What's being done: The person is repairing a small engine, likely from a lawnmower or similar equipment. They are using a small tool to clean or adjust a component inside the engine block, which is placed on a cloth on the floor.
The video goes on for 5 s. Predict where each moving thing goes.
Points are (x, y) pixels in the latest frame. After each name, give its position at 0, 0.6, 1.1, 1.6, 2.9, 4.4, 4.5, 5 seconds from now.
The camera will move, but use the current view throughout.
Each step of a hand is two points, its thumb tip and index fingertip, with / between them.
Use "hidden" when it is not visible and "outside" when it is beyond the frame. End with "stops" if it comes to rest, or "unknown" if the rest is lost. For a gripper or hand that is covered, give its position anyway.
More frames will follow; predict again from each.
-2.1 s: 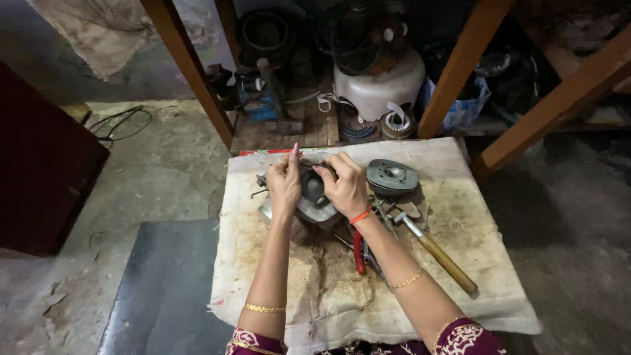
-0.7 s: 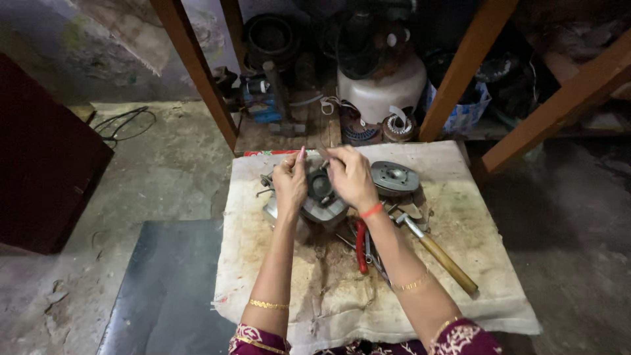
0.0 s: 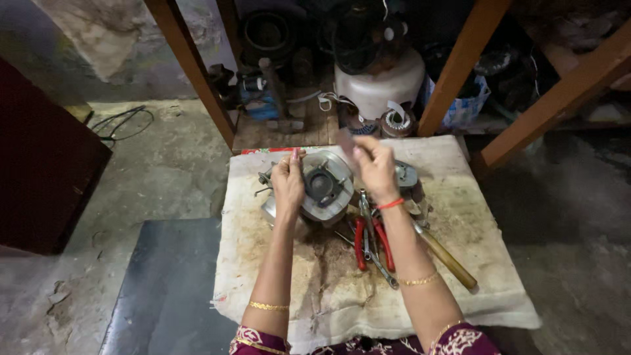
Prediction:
brown sandpaper strip: (348, 146) (312, 152) (319, 151) (326, 155) (324, 157) (315, 158) (315, 156) (323, 157)
right hand: (353, 149)/(349, 140) (317, 156)/(321, 148) (323, 156)/(334, 146) (329, 160)/(337, 152) (329, 160)/(332, 151) (323, 161)/(327, 152) (322, 161)/(326, 151) (329, 162)/(333, 151)

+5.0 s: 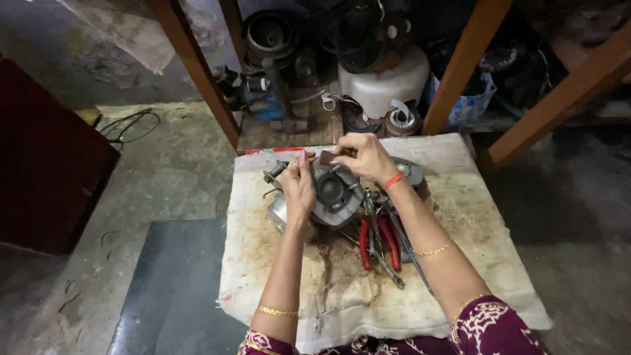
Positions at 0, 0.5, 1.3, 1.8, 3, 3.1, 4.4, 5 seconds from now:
brown sandpaper strip: (328, 158) (346, 166) (325, 158) (340, 163) (331, 159) (325, 157) (322, 157) (350, 173)
right hand: (334, 162)/(338, 151) (350, 171)/(352, 166) (331, 161)/(332, 151) (342, 168)/(347, 162) (336, 162)/(341, 152) (331, 160)/(336, 150) (328, 161)/(335, 151) (347, 173)/(357, 172)

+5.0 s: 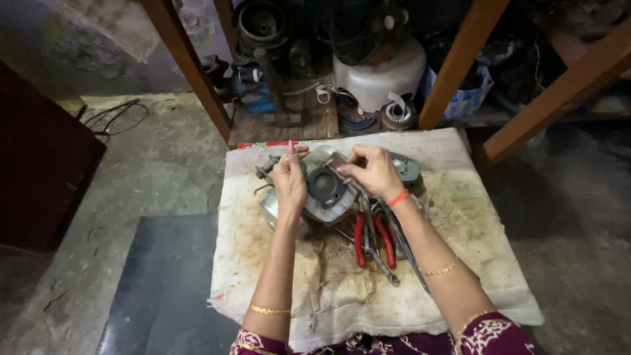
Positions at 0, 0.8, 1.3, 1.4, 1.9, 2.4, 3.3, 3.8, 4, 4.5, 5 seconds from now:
brown sandpaper strip: (343, 168) (350, 177) (352, 188) (353, 206) (331, 212) (332, 219) (335, 204) (338, 195) (330, 208) (330, 207) (331, 203)
right hand: (340, 168)/(351, 167) (346, 174)/(355, 175) (345, 182)/(353, 172) (347, 193)/(357, 179) (340, 201)/(342, 193) (349, 221)/(339, 193) (353, 211)/(337, 197) (353, 197)/(341, 187) (348, 215)/(332, 202) (343, 214)/(331, 203) (340, 208)/(331, 199)

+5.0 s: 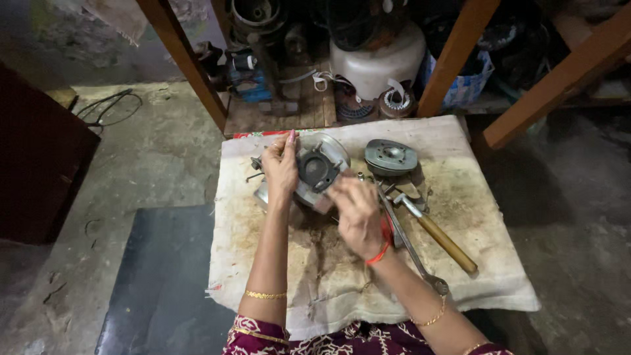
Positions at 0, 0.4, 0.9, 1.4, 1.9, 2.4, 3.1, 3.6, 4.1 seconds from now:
brown sandpaper strip: (331, 193) (337, 182) (340, 177) (336, 183) (332, 192) (326, 198) (336, 182) (333, 191) (325, 198)
right hand: (341, 198)/(331, 188) (351, 182)/(344, 173) (356, 179)/(344, 171) (352, 185)/(338, 176) (350, 194)/(335, 185) (338, 207)/(328, 197) (353, 181)/(342, 173) (345, 191)/(335, 184) (337, 205)/(326, 194)

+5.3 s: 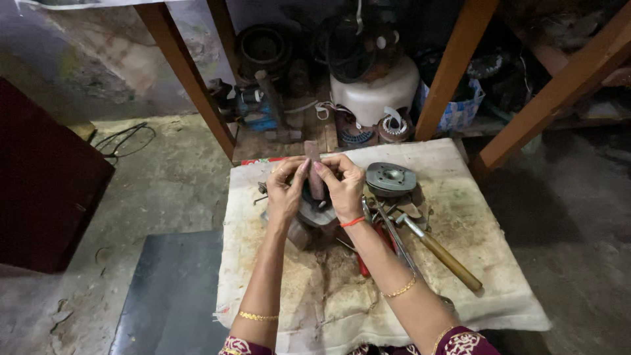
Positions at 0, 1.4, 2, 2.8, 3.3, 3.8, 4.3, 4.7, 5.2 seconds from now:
brown sandpaper strip: (314, 170) (303, 174) (306, 166) (295, 177) (301, 174) (293, 176) (299, 169) (304, 166) (294, 172)
left hand: (306, 164)/(307, 161) (295, 194)/(296, 174) (293, 180)/(300, 163) (292, 182)/(284, 176) (299, 173)/(292, 169) (292, 177)/(283, 179) (300, 168)/(291, 172) (303, 163)/(293, 163) (295, 173)/(284, 175)
right hand: (317, 165)/(320, 166) (328, 163)/(322, 162) stops

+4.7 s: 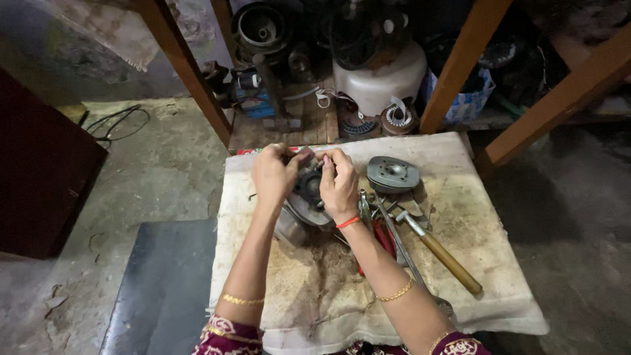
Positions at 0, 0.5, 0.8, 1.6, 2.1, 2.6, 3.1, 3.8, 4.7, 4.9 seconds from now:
left hand: (302, 155)/(291, 155) (293, 166)/(281, 168) (307, 154)/(296, 153) (308, 153)/(298, 149) (304, 153)/(293, 151) (294, 169)/(284, 167) (307, 156)/(296, 152) (306, 156)/(295, 153) (294, 168)/(283, 168) (306, 152)/(293, 152)

